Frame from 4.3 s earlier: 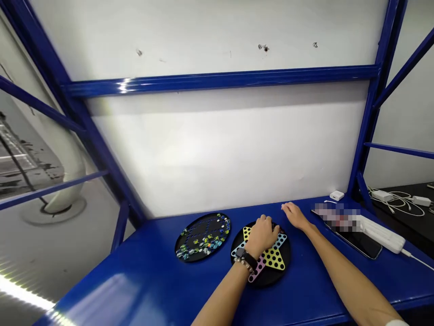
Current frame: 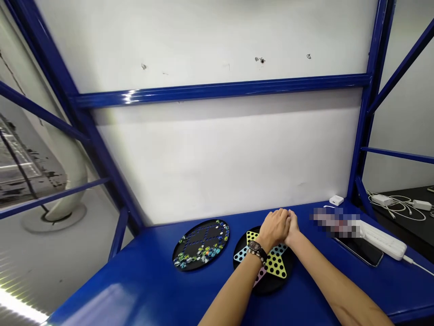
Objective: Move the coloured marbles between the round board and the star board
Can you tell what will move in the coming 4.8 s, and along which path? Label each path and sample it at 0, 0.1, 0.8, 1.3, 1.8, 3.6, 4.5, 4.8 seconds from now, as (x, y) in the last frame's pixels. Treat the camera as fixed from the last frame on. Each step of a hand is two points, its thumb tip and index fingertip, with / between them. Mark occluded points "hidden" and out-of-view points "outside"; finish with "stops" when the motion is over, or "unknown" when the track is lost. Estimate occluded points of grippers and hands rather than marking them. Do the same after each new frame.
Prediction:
bunch of red marbles: hidden hidden hidden hidden (282, 227) (214, 243) stops
left hand: (288, 218)/(287, 220) (287, 219)/(286, 220) (277, 227)/(278, 228) (280, 236)/(279, 230) (277, 218)/(277, 217) (228, 258)/(227, 273) (209, 245)/(212, 242) (208, 236)/(212, 237)
right hand: (286, 210)/(279, 215) (284, 211)/(279, 216) (295, 205)/(296, 212) (292, 205)/(291, 211) (279, 207)/(276, 214) (277, 238)/(275, 229) (279, 238)/(279, 229) unknown

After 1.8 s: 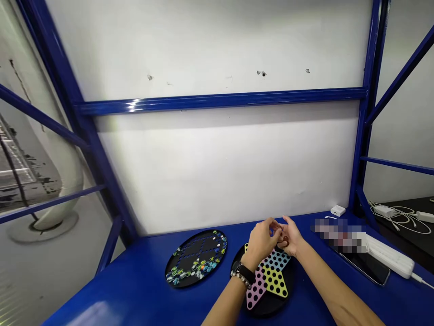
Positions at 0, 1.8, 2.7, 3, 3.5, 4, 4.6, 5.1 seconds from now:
bunch of red marbles: (283, 240) (211, 258) stops
left hand: (278, 230)/(278, 229) (226, 274)/(225, 292) (206, 258)/(209, 255) (206, 249)/(210, 250) (214, 256)/(217, 256) (206, 257)/(211, 256) (213, 250)/(214, 245) (220, 254)/(222, 253)
right hand: (280, 218)/(277, 226) (278, 252)/(276, 241) (281, 252)/(280, 242) unknown

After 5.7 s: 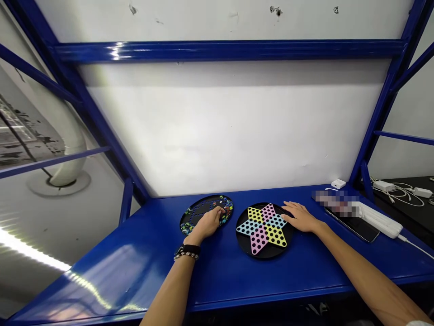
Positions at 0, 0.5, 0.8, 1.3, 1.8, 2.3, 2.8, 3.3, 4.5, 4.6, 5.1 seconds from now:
left hand: (222, 211)/(226, 214) (218, 202)/(225, 209) (228, 207)/(224, 211) (231, 210)/(229, 210) (233, 206)/(231, 209) (240, 208)/(238, 211) (250, 211)/(250, 212) (234, 200)/(238, 201) (230, 210)/(227, 216) (230, 208)/(227, 214) (241, 206)/(242, 209)

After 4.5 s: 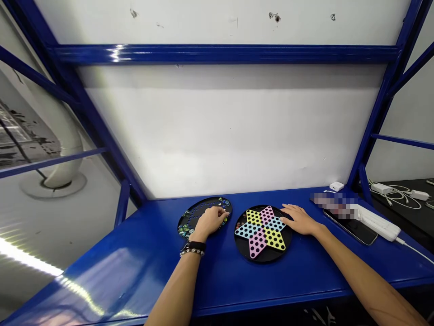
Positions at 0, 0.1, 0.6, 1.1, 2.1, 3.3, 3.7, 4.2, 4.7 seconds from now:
left hand: (229, 212)/(226, 218) (229, 210)/(226, 217) (239, 209)/(240, 211) (223, 211)/(224, 216) (229, 219)/(227, 220) (244, 239)/(244, 236) (222, 214)/(219, 219) (207, 207)/(205, 214) (198, 227)/(196, 230)

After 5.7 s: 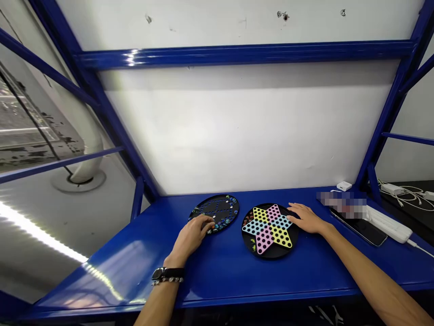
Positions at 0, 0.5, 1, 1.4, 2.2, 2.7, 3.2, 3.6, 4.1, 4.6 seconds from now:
bunch of green marbles: hidden hidden hidden (213, 225) (236, 228) (250, 243) stops
left hand: (214, 221)/(215, 224) (213, 224)/(217, 218) (214, 223)/(220, 221) (214, 224)/(222, 222) (237, 228)/(242, 226) (242, 231)/(248, 226) (197, 226)/(199, 226) (204, 227)/(205, 229) (251, 240)/(253, 243) (249, 237)/(253, 239)

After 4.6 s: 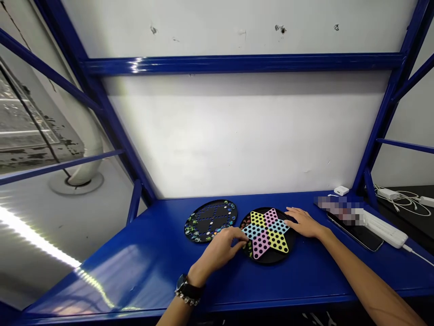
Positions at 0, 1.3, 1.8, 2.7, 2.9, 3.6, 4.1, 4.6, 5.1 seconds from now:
left hand: (246, 242)/(250, 244) (187, 235)/(194, 227) (190, 231)/(193, 226) (192, 237)/(198, 232) (196, 237)/(201, 231) (199, 230)/(202, 232) (200, 233)/(200, 234) (206, 238)/(209, 236) (214, 237)/(215, 235)

